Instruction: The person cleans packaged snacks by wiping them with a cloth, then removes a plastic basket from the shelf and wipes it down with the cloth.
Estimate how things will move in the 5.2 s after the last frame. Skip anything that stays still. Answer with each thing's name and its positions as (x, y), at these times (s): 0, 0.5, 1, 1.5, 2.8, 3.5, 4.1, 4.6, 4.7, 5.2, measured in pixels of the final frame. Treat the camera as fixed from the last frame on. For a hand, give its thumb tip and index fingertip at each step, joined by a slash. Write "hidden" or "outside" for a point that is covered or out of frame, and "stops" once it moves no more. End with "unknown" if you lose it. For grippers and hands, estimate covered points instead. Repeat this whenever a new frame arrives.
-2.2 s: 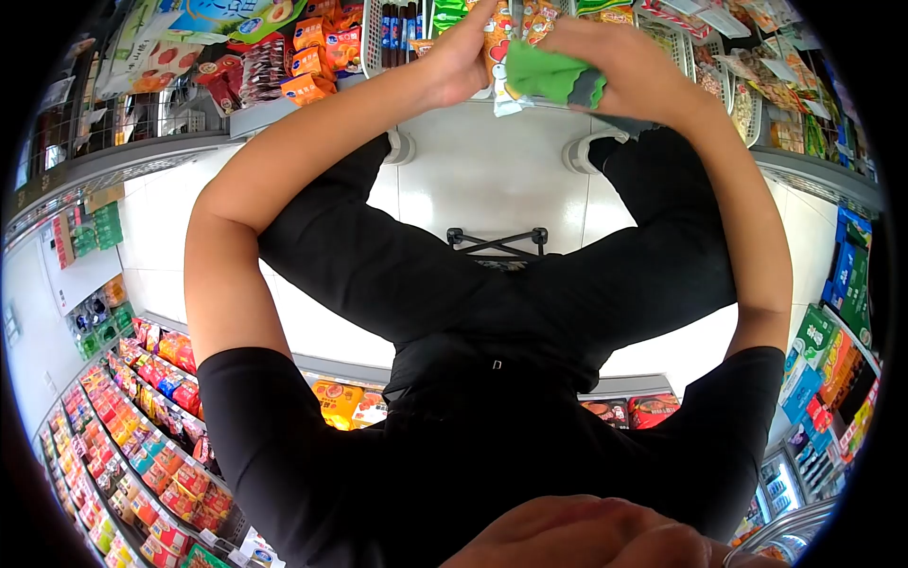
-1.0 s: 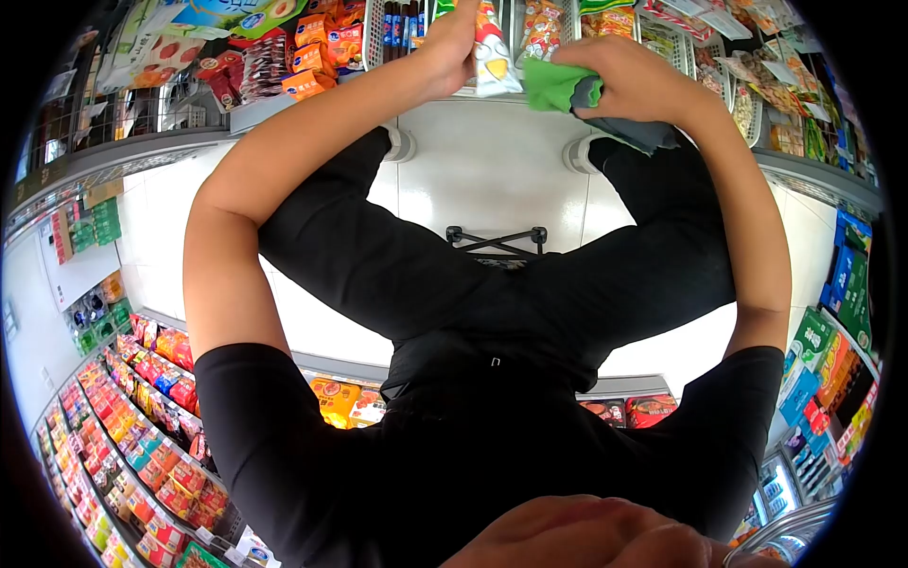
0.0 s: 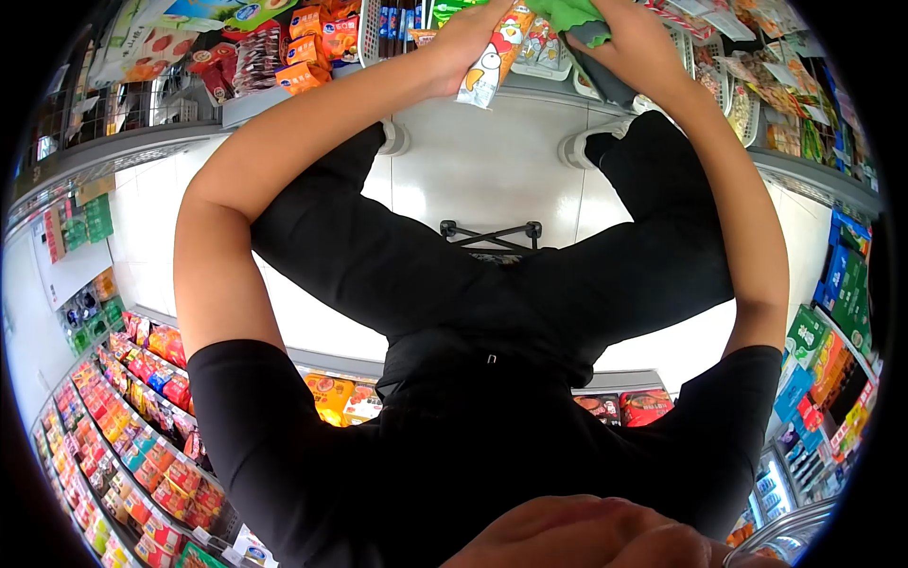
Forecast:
green and grey cloth: (579, 23) (621, 39) (621, 46) (636, 60) (635, 65) (620, 87) (545, 61) (532, 52) stops
orange chicken snack packet: (495, 54) (482, 55) (461, 47) (479, 53) (472, 63) (467, 55) stops
left hand: outside/(514, 38) outside/(512, 31) outside (485, 63)/(488, 43) (470, 62)/(466, 50) (477, 47)/(467, 34) (445, 1)/outside outside outside outside
right hand: (569, 33)/(576, 2) (599, 17)/outside (603, 35)/(615, 11) (610, 35)/(621, 8) (609, 36)/(625, 17) (605, 88)/(610, 65) (530, 50)/(544, 36) (524, 38)/(528, 35) (521, 40)/(523, 39) (524, 45)/(526, 47)

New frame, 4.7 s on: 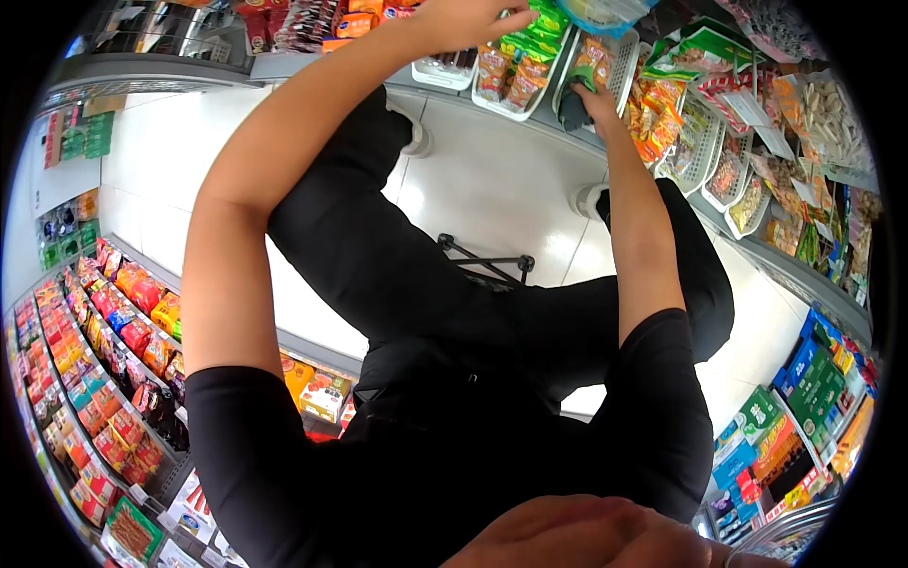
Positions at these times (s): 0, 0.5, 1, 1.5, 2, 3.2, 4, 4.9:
green and grey cloth: (575, 99) (577, 106) (619, 110) (648, 168) (666, 171) (645, 121) (661, 99) (652, 117)
orange chicken snack packet: hidden (595, 65) (609, 65) (598, 90) (608, 93) (589, 133) (578, 132) (575, 150)
left hand: (528, 23)/(513, 18) (539, 27)/(524, 19) (538, 33)/(515, 28) (549, 55)/(524, 46) (624, 89)/(610, 92) (615, 131)/(620, 113) (620, 124)/(622, 116) (621, 138)/(626, 133)
right hand: (572, 85)/(573, 83) (574, 91)/(574, 93) (607, 91)/(616, 96) (642, 162)/(641, 157) (662, 168)/(649, 143) (641, 138)/(643, 93) (653, 116)/(666, 75) (647, 125)/(658, 90)

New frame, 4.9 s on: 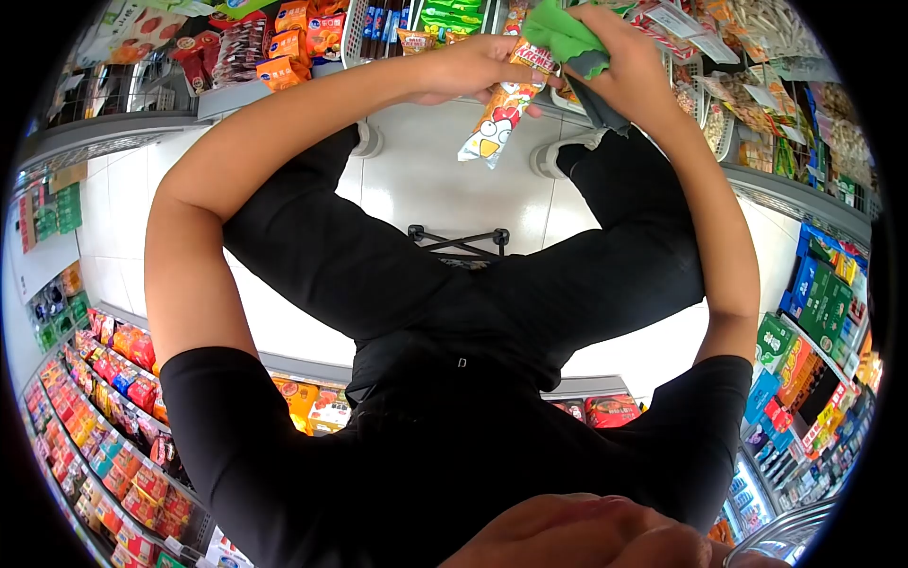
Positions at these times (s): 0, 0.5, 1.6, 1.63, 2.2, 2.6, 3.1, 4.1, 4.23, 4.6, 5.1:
green and grey cloth: (570, 45) (576, 42) (555, 59) (554, 59) (554, 79) (560, 162) (530, 131) (589, 126) (592, 122) stops
orange chicken snack packet: (506, 102) (519, 104) (517, 85) (517, 83) (506, 79) (494, 66) (500, 64) (519, 104) (511, 126) (504, 104) (502, 100)
left hand: (547, 76)/(554, 73) (540, 49)/(561, 68) (509, 16)/(542, 35) (508, 14)/(541, 32) (507, 27)/(523, 26) (497, 16)/(508, 6) (500, 12)/(514, 4) (547, 77)/(550, 69) (540, 109)/(544, 96) (519, 99)/(518, 76) (511, 65)/(510, 67)
right hand: (567, 55)/(569, 18) (576, 49)/(577, 16) (563, 70)/(547, 31) (563, 71)/(547, 31) (563, 93)/(541, 50) (583, 171)/(551, 147) (548, 132)/(518, 107) (604, 136)/(575, 98) (606, 133)/(579, 95) stops

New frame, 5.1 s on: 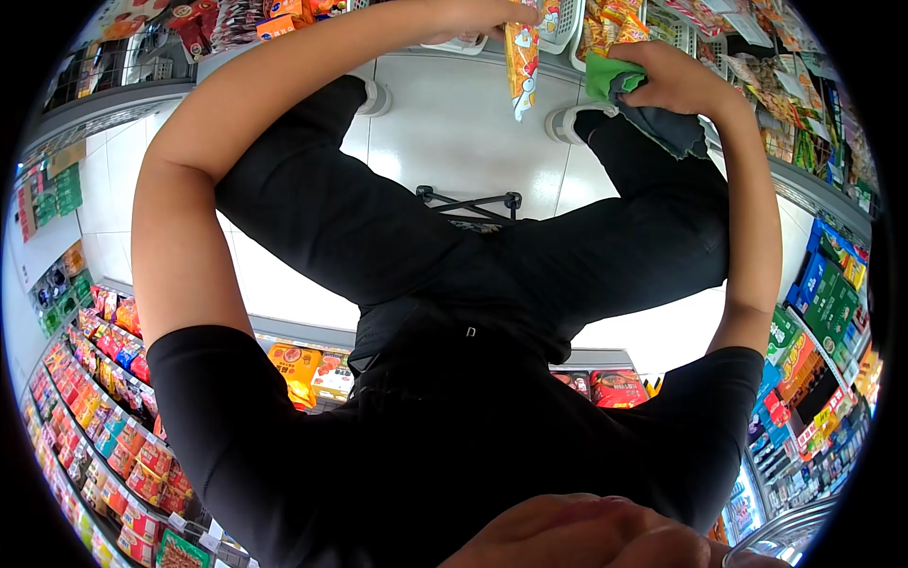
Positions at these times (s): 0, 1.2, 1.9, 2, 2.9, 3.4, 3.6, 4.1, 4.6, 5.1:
green and grey cloth: (624, 88) (582, 52) (592, 68) (600, 74) (621, 38) (601, 18) outside (548, 29) outside (569, 8)
orange chicken snack packet: (522, 57) (527, 5) (507, 12) (511, 12) (506, 7) (494, 13) (500, 19) (490, 58) (503, 60) (518, 78)
left hand: (533, 21)/(531, 23) outside outside outside outside outside outside outside/(561, 12) outside/(565, 47) (548, 4)/(559, 40)
right hand: (633, 98)/(611, 61) (602, 64)/(581, 21) (612, 87)/(578, 37) (616, 91)/(582, 42) (641, 54)/(621, 12) (612, 34)/outside (606, 20)/outside (563, 43)/outside (587, 17)/outside (584, 28)/outside

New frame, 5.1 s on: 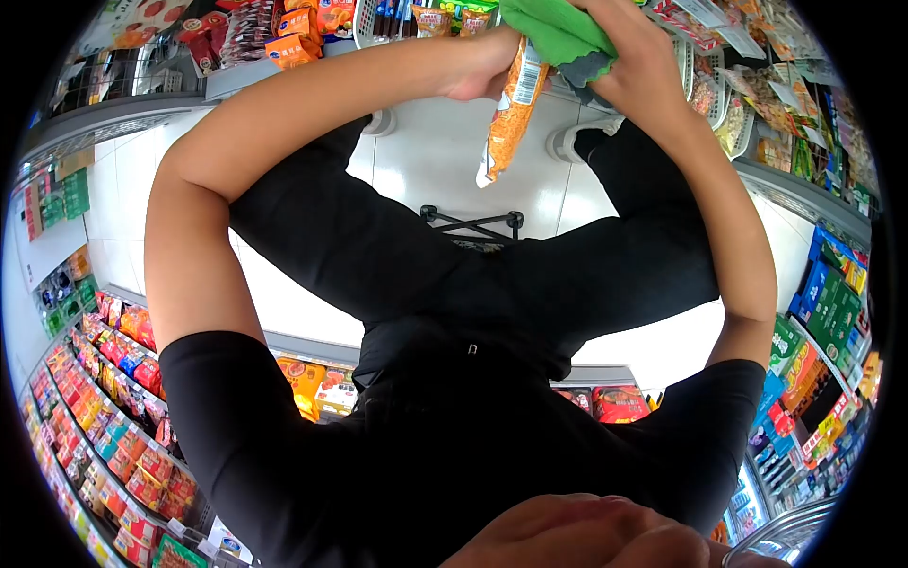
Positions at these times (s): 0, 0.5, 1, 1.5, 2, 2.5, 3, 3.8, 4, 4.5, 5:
green and grey cloth: (563, 34) (564, 29) (576, 23) (604, 22) (592, 28) (541, 89) (614, 34) (606, 45) (614, 52) stops
orange chicken snack packet: (516, 102) (518, 104) (523, 85) (550, 75) (541, 57) (516, 25) (541, 51) (495, 23) (531, 43) (504, 7) (487, 20)
left hand: (544, 29)/(556, 64) (546, 41)/(555, 59) (549, 32)/(564, 55) (569, 47)/(585, 45) outside/(573, 4) outside/(551, 4) outside/(582, 15) outside (556, 43)/(566, 35) (500, 7)/outside (475, 21)/(492, 12)
right hand: (578, 54)/outside (551, 28)/outside (552, 24)/outside (586, 17)/outside (585, 33)/(583, 3) (549, 96)/(526, 67) (596, 18)/outside (605, 66)/(607, 33) (607, 69)/(610, 38) (611, 66)/(618, 40) (614, 65)/(621, 35)

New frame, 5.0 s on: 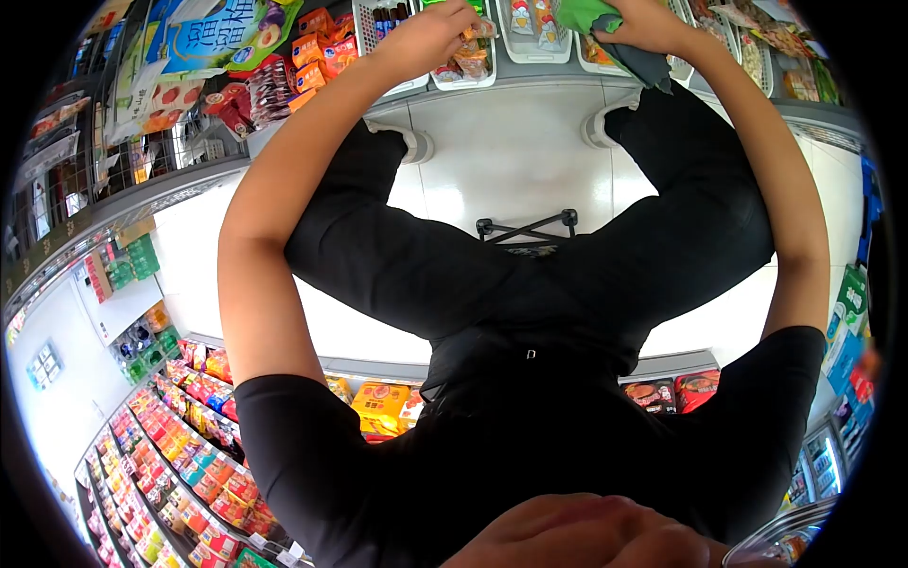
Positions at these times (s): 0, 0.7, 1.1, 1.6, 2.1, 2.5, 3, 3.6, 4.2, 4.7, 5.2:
green and grey cloth: (602, 26) (604, 27) (596, 35) (547, 21) (535, 44) (533, 42) (574, 33) (601, 75) (598, 78) (577, 12) (550, 51)
orange chicken snack packet: (478, 30) (473, 38) (476, 47) (477, 49) (477, 49) (477, 49) (477, 49) hidden hidden hidden hidden
orange chicken snack packet: (521, 17) (521, 17) (521, 17) (521, 17) (521, 17) outside (505, 10) (491, 57) (502, 61) (519, 67) (494, 16)
left hand: (457, 38)/(468, 25) (455, 29)/(461, 19) (463, 14)/(458, 6) (423, 17)/(417, 14) (369, 2)/(366, 1) (384, 0)/outside (390, 5)/(388, 3) (482, 58)/(459, 84) (512, 40)/(516, 46) (522, 39)/(523, 39) (502, 5)/(513, 2)
right hand: (600, 38)/(595, 5) (605, 34)/(587, 0) (586, 37)/(577, 11) (560, 35)/(561, 19) (510, 36)/(511, 16) (508, 36)/(519, 22) (543, 29)/(557, 22) (594, 97)/(578, 65) (595, 103)/(570, 79) (564, 24)/outside (554, 67)/(527, 33)

